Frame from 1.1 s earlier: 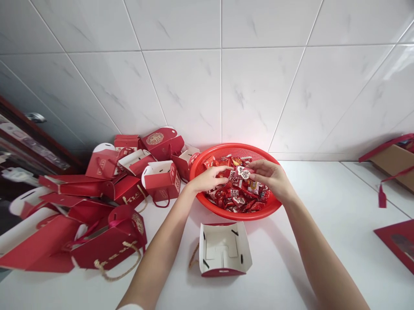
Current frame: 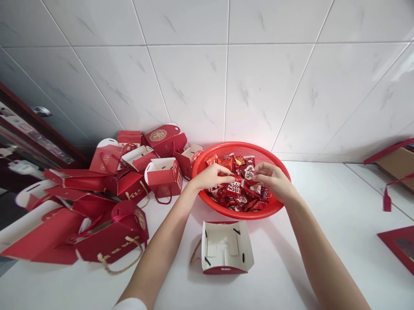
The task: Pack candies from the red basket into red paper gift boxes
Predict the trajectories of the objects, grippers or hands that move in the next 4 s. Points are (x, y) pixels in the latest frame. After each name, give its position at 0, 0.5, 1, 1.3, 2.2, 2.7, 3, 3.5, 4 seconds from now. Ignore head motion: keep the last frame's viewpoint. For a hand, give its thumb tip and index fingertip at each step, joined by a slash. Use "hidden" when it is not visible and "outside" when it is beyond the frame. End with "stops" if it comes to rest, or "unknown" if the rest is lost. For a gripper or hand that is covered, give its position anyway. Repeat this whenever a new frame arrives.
dark red and white wrapped candies: (250, 172) (244, 176) (253, 165) (250, 166) (255, 172) (248, 177) (247, 173) (258, 168) (263, 168)
left hand: (237, 181)/(233, 184) (239, 170)/(233, 184) (240, 179)/(234, 182) (237, 167)/(232, 173) (237, 167)/(233, 174) (243, 178)/(237, 182) (245, 183)/(241, 178) (229, 175)/(230, 157) (228, 163)/(222, 161)
right hand: (250, 177)/(256, 175) (246, 181)/(249, 173) (250, 170)/(255, 163) (247, 171)/(252, 165) (249, 170)/(254, 166) (243, 178)/(245, 167) (244, 167)/(247, 171) (259, 160)/(261, 164) (264, 159)/(266, 163)

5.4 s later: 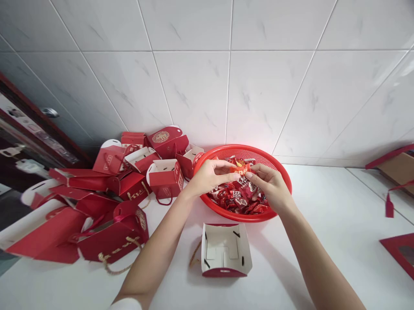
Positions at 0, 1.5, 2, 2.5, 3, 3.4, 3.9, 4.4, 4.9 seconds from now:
dark red and white wrapped candies: (252, 183) (257, 181) (264, 180) (267, 183) (281, 181) (283, 182) (279, 182) (276, 181) (271, 183)
small orange-red wrapped candy: (242, 171) (256, 164) (266, 161) (270, 162) (282, 158) (283, 158) (281, 159) (275, 160) (270, 161)
left hand: (244, 177)/(241, 171) (221, 164)/(222, 165) (213, 189)/(216, 185) (238, 193)/(237, 181) (219, 189)/(223, 191) (236, 198)/(241, 183) (232, 170)/(226, 173) (230, 169)/(226, 170) (229, 171)/(225, 159)
right hand: (244, 172)/(247, 174) (253, 170)/(257, 172) (262, 167)/(266, 170) (268, 170)/(266, 172) (279, 169)/(280, 174) (280, 169)/(279, 172) (277, 168)/(278, 172) (272, 169)/(274, 173) (268, 170)/(270, 173)

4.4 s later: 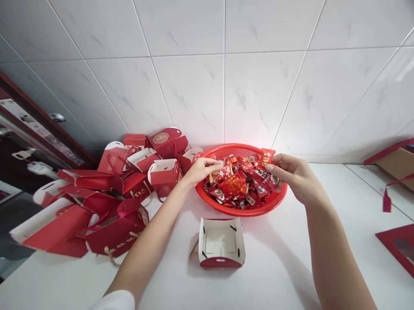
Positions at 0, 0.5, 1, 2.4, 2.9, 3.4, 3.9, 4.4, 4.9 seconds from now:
dark red and white wrapped candies: (268, 177) (264, 178) (249, 194) (255, 184) (254, 185) (251, 188) (251, 185) (269, 212) (276, 256)
small orange-red wrapped candy: (267, 157) (263, 158) (243, 171) (253, 162) (253, 162) (248, 166) (248, 165) (263, 189) (253, 271)
red and gold biscuit packet: (222, 169) (224, 168) (221, 169) (224, 173) (224, 171) (221, 179) (223, 180) (218, 215) (224, 229)
left hand: (227, 167)/(224, 168) (225, 169)/(222, 158) (234, 173)/(231, 165) (232, 175)/(232, 163) (229, 175)/(231, 160) (232, 177)/(236, 172) (237, 182)/(236, 174) (214, 209)/(226, 211) unknown
right hand: (264, 165)/(268, 169) (261, 166)/(264, 169) (243, 180)/(247, 182) (250, 167)/(253, 171) (249, 170)/(254, 174) (244, 171)/(248, 175) (244, 172)/(248, 176) (261, 196)/(257, 196) (254, 277)/(257, 277)

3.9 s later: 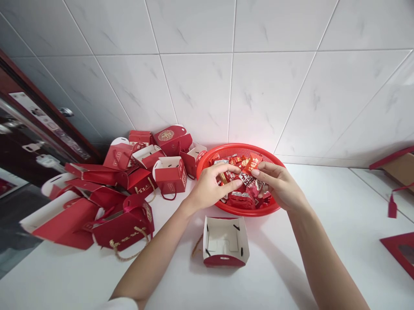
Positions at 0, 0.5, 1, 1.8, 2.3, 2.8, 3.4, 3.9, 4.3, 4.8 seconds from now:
red paper gift box with white interior: (225, 242) (225, 242) (225, 242) (228, 250) (233, 248) (233, 248) (232, 243) (226, 243) stops
dark red and white wrapped candies: (256, 185) (275, 212) (281, 256) (283, 258) (282, 261) (280, 258) (278, 255) (264, 222) (256, 211) (252, 213)
small orange-red wrapped candy: (254, 164) (269, 189) (258, 269) (259, 274) (258, 281) (256, 276) (256, 272) (240, 209) (223, 193) (217, 203)
red and gold biscuit packet: (228, 179) (223, 213) (228, 227) (234, 245) (236, 245) (236, 246) (233, 235) (226, 239) stops
left hand: (242, 181)/(241, 173) (220, 207)/(231, 209) unknown
right hand: (250, 171)/(253, 176) (267, 196)/(262, 195) (259, 276)/(261, 276) (268, 274)/(257, 278) (272, 277)/(254, 281) (268, 273)/(253, 275) (265, 269)/(259, 272) (248, 212)/(257, 218) (250, 197)/(252, 202) (247, 203)/(247, 201)

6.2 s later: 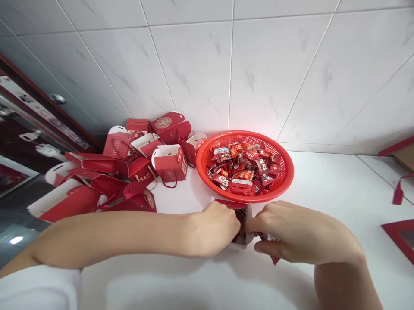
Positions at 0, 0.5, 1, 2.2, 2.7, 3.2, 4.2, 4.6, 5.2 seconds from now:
red paper gift box with white interior: (239, 227) (237, 230) (236, 229) (230, 232) (225, 236) (226, 235) (226, 232) (226, 232) (226, 244)
dark red and white wrapped candies: (269, 239) (268, 240) (268, 240) (236, 220) (221, 231) stops
small orange-red wrapped candy: hidden hidden hidden (212, 222) hidden hidden (227, 194) (233, 210) (230, 232)
left hand: (221, 233)/(221, 243) (213, 239)/(225, 239) (209, 239)/(215, 249) (218, 230)/(225, 221) (217, 248)/(224, 222) (220, 246)/(228, 215) (234, 209)/(238, 168) (228, 218)/(228, 215) (225, 279)/(222, 234)
right hand: (267, 245)/(254, 256) (266, 246)/(264, 258) (266, 245)/(256, 255) (239, 212)/(229, 221) (244, 226)/(235, 239) (247, 223)/(239, 238) (240, 192)/(239, 196) (243, 198)/(235, 207) (241, 222)/(235, 236)

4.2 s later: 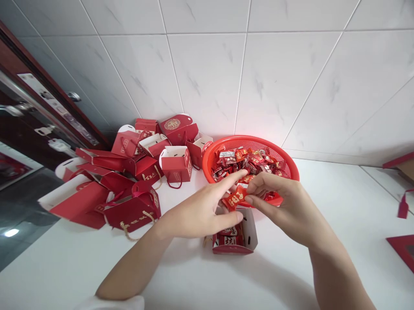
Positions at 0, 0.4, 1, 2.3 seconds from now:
red paper gift box with white interior: (234, 235) (234, 235) (232, 248) (228, 237)
small orange-red wrapped candy: (236, 197) (242, 213) (236, 236) (235, 232)
left hand: (243, 213)/(246, 172) (236, 222)/(235, 219) (230, 283)/(226, 237) (225, 229)/(234, 223)
right hand: (249, 196)/(248, 200) (251, 203)/(244, 211) (247, 227)/(241, 240) (247, 230)/(257, 233)

